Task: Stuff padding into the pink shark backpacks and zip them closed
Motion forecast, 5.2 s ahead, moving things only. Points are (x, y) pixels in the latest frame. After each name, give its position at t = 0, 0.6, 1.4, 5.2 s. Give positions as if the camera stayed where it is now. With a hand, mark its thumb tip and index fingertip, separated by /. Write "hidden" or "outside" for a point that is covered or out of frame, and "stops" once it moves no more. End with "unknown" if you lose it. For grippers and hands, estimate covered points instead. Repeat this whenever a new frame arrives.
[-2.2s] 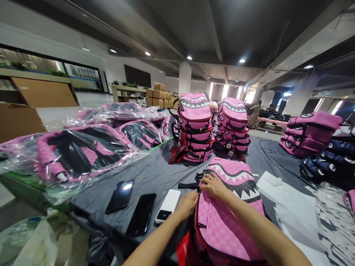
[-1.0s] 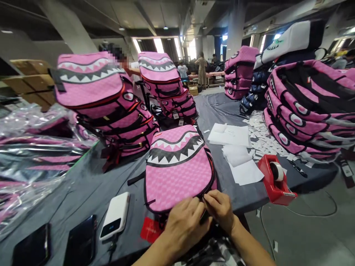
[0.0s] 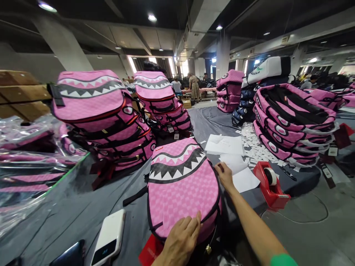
pink shark backpack: (182, 189) (180, 181) (187, 183) hidden
white tissue paper sheet: (245, 180) (245, 180) (245, 180) (238, 182)
left hand: (196, 222)/(203, 212) (211, 228)/(211, 229) (220, 226)/(219, 216) unknown
right hand: (215, 164)/(216, 170) (219, 215)/(217, 204) unknown

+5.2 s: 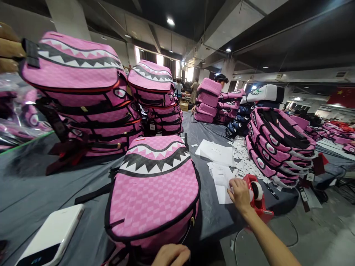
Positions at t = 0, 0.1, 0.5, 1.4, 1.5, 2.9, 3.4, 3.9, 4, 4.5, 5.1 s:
white tissue paper sheet: (225, 192) (226, 212) outside outside outside outside outside outside outside outside (173, 250)
right hand: (229, 189)/(227, 187) (224, 215)/(222, 214) (225, 264)/(225, 236) outside outside (208, 242)/(208, 238) (213, 247)/(213, 244) (214, 253)/(214, 248) (212, 254)/(212, 249) (207, 254)/(208, 248) (192, 219)/(195, 214)

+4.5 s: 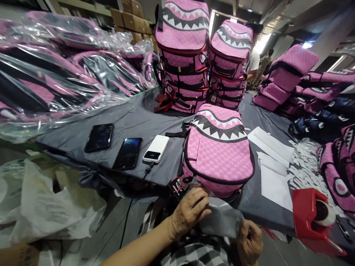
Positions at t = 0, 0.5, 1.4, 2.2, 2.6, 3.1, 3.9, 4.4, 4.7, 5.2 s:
pink shark backpack: (217, 150) (217, 150) (218, 151) (218, 152) (224, 145) (227, 144) (218, 147) stops
white tissue paper sheet: (217, 216) (223, 204) (216, 206) (214, 205) (223, 191) (236, 178) (214, 192) (209, 196) (211, 199) (213, 203)
left hand: (208, 208)/(210, 201) (205, 204)/(216, 202) (206, 205)/(209, 203) (205, 205)/(203, 204) (208, 195)/(210, 188) (211, 170)/(221, 171) (198, 183)/(204, 185) (200, 192)/(201, 194) (203, 195)/(206, 191) (201, 201)/(199, 204)
right hand: (243, 226)/(243, 223) (240, 193)/(241, 190) (223, 207)/(226, 199) (225, 204)/(229, 205) (238, 189)/(247, 189) (257, 179)/(252, 183) (229, 197)/(224, 195) (223, 192)/(223, 194) (222, 198)/(220, 198) (223, 195)/(220, 195)

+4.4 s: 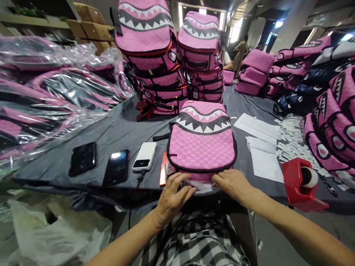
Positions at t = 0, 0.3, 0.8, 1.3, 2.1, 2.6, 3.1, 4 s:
white tissue paper sheet: (202, 187) (204, 189) (206, 192) (205, 190) (200, 195) (203, 194) (193, 195) (199, 189)
left hand: (191, 186)/(192, 187) (197, 188)/(199, 183) (193, 194)/(193, 196) (191, 190)/(192, 196) (187, 199)/(191, 201) (187, 198)/(195, 201) (184, 201)/(188, 201) (188, 187)/(193, 179)
right hand: (216, 180)/(216, 182) (214, 186)/(213, 187) (214, 183)/(213, 184) (216, 179)/(214, 180) (221, 191)/(220, 193) (226, 180)/(224, 188) (200, 195)/(203, 195) (211, 190)/(213, 195)

